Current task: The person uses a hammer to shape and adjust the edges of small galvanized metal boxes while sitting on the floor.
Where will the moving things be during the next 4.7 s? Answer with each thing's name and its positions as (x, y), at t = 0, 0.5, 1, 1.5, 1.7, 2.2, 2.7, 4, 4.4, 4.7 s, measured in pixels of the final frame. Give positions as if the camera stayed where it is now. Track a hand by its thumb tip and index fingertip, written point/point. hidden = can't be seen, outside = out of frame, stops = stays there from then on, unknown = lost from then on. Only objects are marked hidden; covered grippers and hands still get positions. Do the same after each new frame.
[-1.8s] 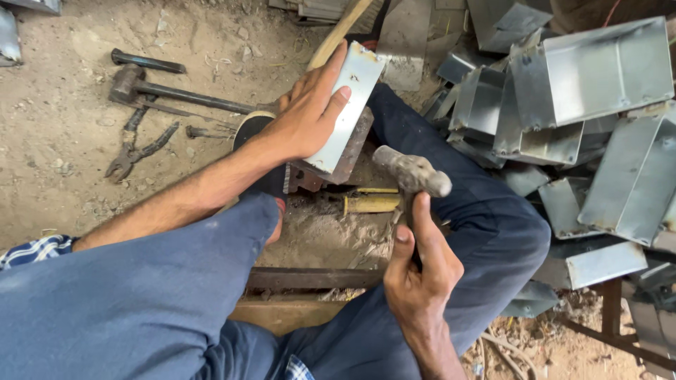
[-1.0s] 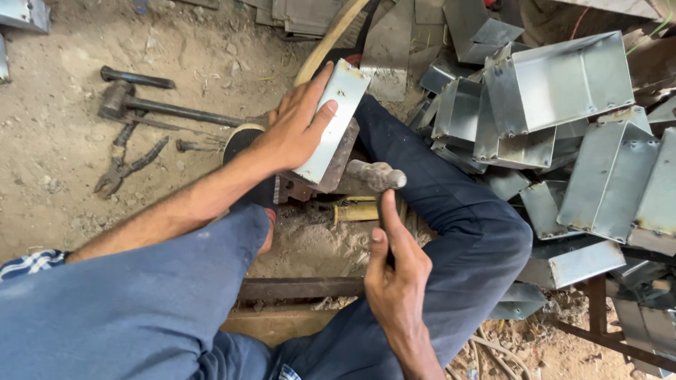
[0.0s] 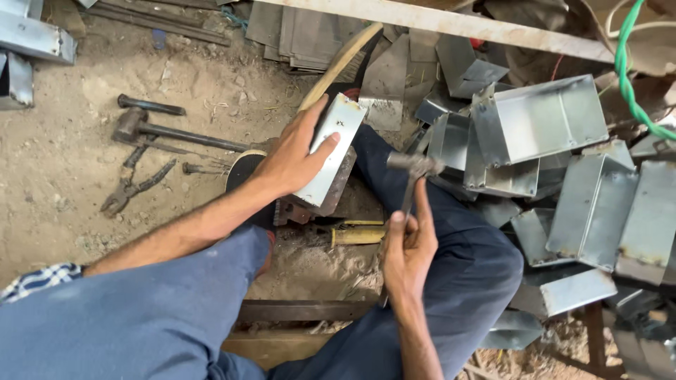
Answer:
left hand: (338, 141)/(323, 95) (322, 152)/(305, 122) (333, 179)/(333, 145) (350, 227)/(344, 151) (351, 231)/(338, 131) (350, 200)/(324, 112) (351, 201)/(325, 115) (347, 190)/(318, 101) (314, 195)/(331, 142) (324, 185)/(319, 144)
right hand: (394, 217)/(423, 186) (388, 232)/(399, 210) (384, 231)/(393, 206) (366, 240)/(397, 204) (375, 236)/(390, 206) (458, 202)/(475, 163) (422, 197)/(424, 155) (414, 203)/(422, 159) (421, 231)/(435, 193) (422, 224)/(435, 189)

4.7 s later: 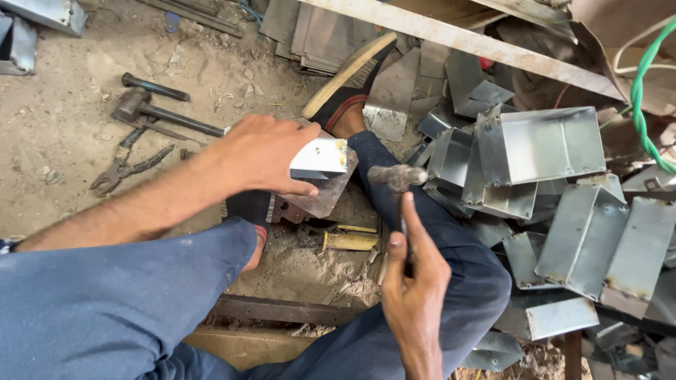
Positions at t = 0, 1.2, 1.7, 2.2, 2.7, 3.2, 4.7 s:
left hand: (309, 181)/(310, 138) (291, 164)/(304, 139) (286, 167)/(297, 143) (287, 169)/(297, 143) (290, 162)/(301, 140) (315, 191)/(325, 153) (313, 200)/(321, 94)
right hand: (404, 236)/(422, 200) (384, 217)/(393, 175) (377, 208)/(384, 169) (374, 189)/(380, 144) (369, 237)/(388, 202) (380, 251)/(406, 223) (404, 232)/(418, 193)

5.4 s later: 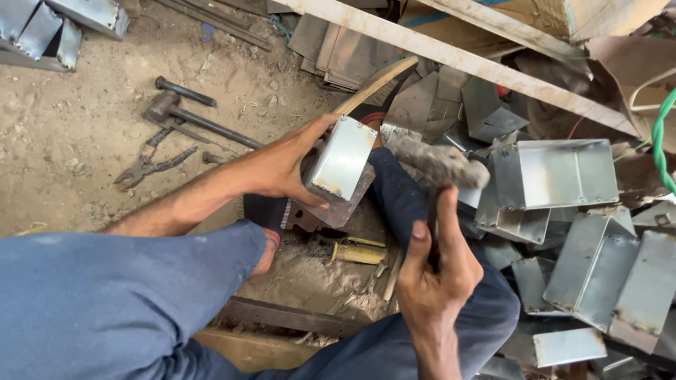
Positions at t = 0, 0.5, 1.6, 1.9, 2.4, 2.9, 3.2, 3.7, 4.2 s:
left hand: (326, 208)/(344, 114) (339, 213)/(355, 114) (329, 211)/(346, 117) (342, 216)/(355, 123) (357, 200)/(359, 160) (317, 176)/(319, 149) (318, 171)/(320, 146) (324, 136)/(325, 118) (326, 135)/(327, 120)
right hand: (417, 222)/(444, 186) (411, 252)/(427, 217) (389, 270)/(414, 236) (393, 278)/(419, 247) (419, 274)/(446, 244) (424, 236)/(456, 208) (388, 213)/(402, 176) (405, 243)/(427, 214) (384, 213)/(392, 177)

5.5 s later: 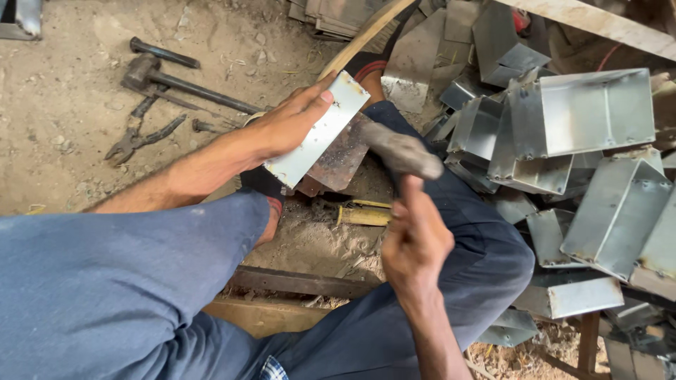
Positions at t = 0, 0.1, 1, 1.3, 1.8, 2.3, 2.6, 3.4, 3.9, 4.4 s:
left hand: (330, 94)/(336, 73) (330, 94)/(335, 75) (340, 102)/(336, 76) (340, 101)/(335, 75) (344, 109)/(339, 81) (343, 109)/(338, 77) (343, 157)/(341, 67) (331, 99)/(301, 35) (323, 101)/(267, 46) (321, 97)/(267, 45)
right hand: (400, 199)/(412, 168) (380, 201)/(379, 162) (397, 196)/(391, 160) (381, 209)/(374, 177) (383, 226)/(377, 191) (387, 230)/(384, 202) (421, 224)/(444, 192) (396, 240)/(414, 207) (443, 250)/(486, 226) (424, 224)/(450, 184)

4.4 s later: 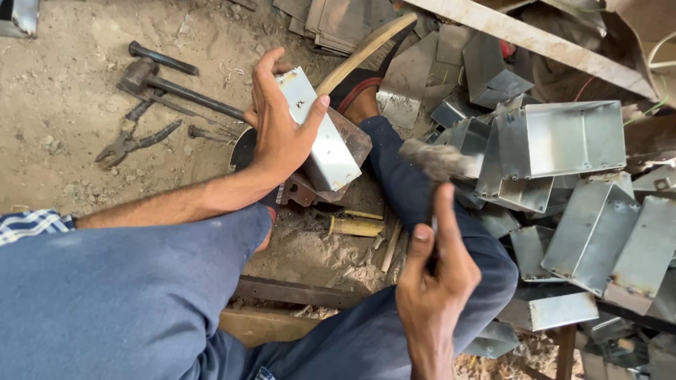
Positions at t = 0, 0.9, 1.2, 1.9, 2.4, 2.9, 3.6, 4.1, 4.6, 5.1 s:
left hand: (326, 103)/(277, 51) (319, 90)/(275, 46) (321, 86)/(281, 43) (312, 80)/(286, 40) (311, 84)/(290, 48) (322, 99)/(327, 54) (343, 154)/(343, 110) (343, 170)/(350, 132) (342, 176)/(350, 134) (363, 179)/(366, 137)
right hand: (424, 227)/(449, 190) (401, 198)/(440, 157) (383, 201)/(410, 159) (435, 200)/(491, 167) (436, 193)/(474, 140) (403, 236)/(428, 204) (386, 247)/(412, 219) (399, 245)/(412, 217) (468, 222)/(515, 186) (450, 222)/(480, 181)

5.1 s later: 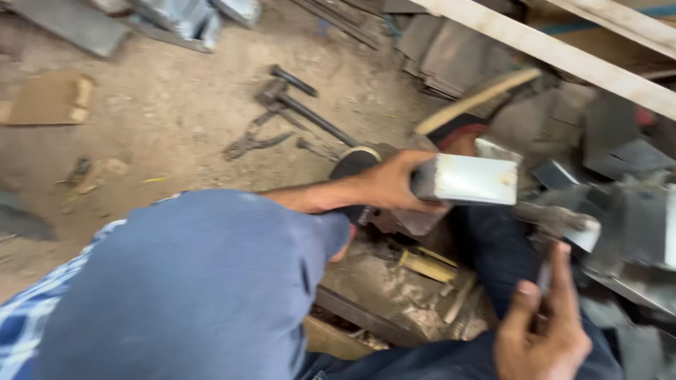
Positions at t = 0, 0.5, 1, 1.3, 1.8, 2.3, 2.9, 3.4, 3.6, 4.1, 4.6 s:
left hand: (439, 213)/(450, 174) (431, 213)/(443, 175) (423, 209)/(439, 171) (424, 209)/(439, 170) (416, 201)/(436, 163) (408, 199)/(420, 157) (404, 195)/(422, 154) (428, 139)/(428, 128) (433, 108)/(432, 101) (412, 117)/(406, 112) (417, 122)/(404, 116)
right hand: (529, 277)/(571, 244) (516, 253)/(549, 222) (468, 270)/(489, 257) (454, 263)/(484, 249) (449, 264)/(476, 250) (442, 253)/(467, 237) (476, 230)/(497, 195) (457, 275)/(481, 257) (463, 272)/(490, 253) (465, 271)/(499, 255) (488, 288)/(486, 278)

